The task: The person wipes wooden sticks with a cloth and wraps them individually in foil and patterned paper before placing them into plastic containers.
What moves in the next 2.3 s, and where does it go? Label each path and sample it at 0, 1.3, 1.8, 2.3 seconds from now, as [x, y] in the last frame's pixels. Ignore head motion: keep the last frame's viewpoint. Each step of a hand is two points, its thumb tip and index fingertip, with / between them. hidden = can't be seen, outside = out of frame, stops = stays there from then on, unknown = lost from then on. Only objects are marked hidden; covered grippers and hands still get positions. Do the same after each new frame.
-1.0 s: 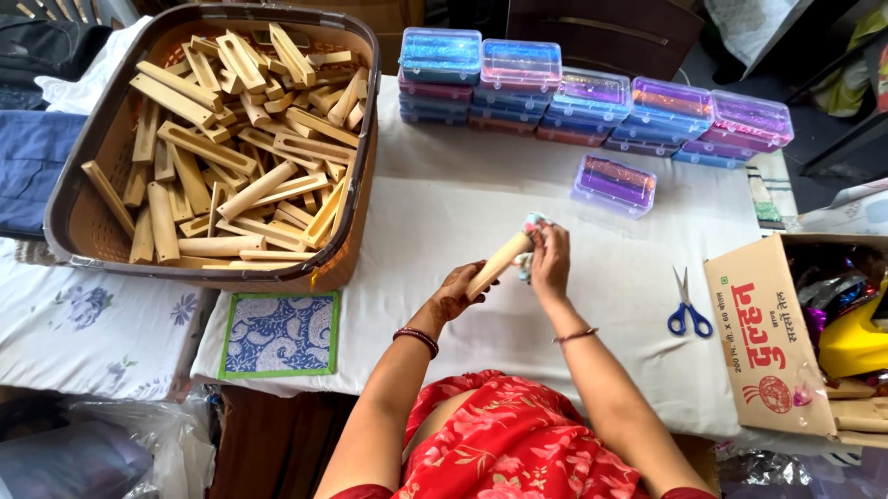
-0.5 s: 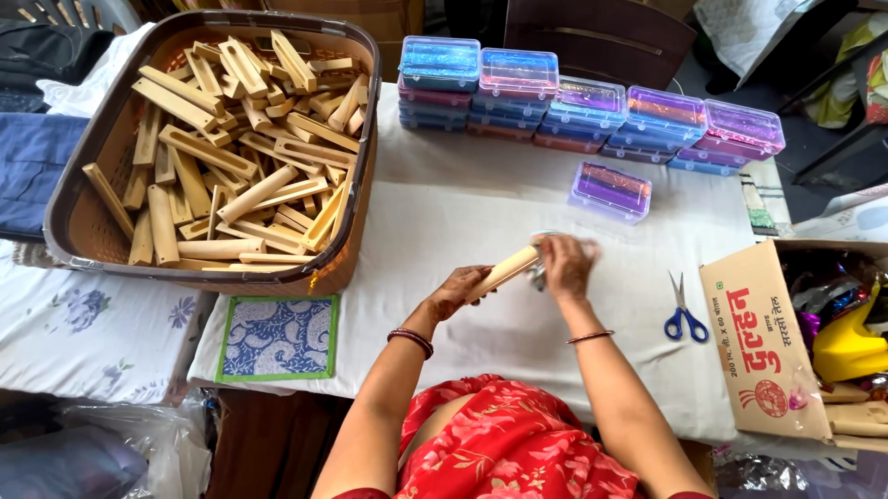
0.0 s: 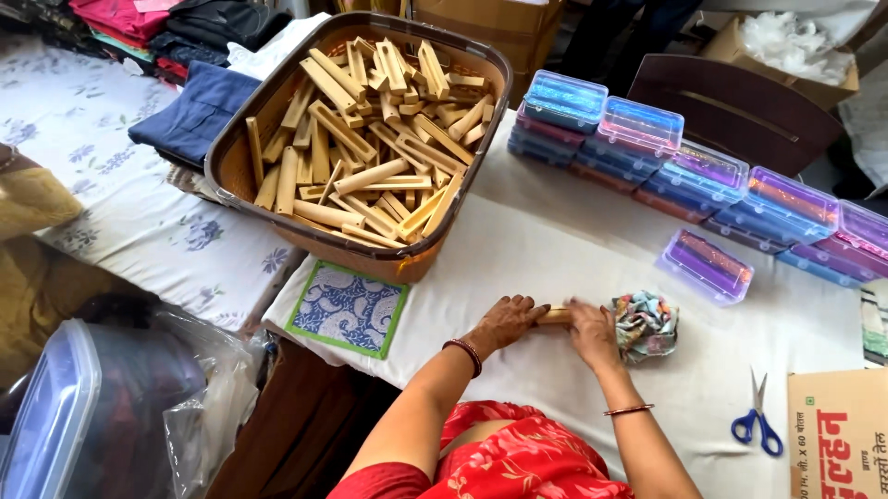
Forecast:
left hand: [535, 324]/[548, 305] [551, 363]/[559, 337] unknown
right hand: [571, 323]/[576, 296] [642, 340]/[655, 321] outside outside

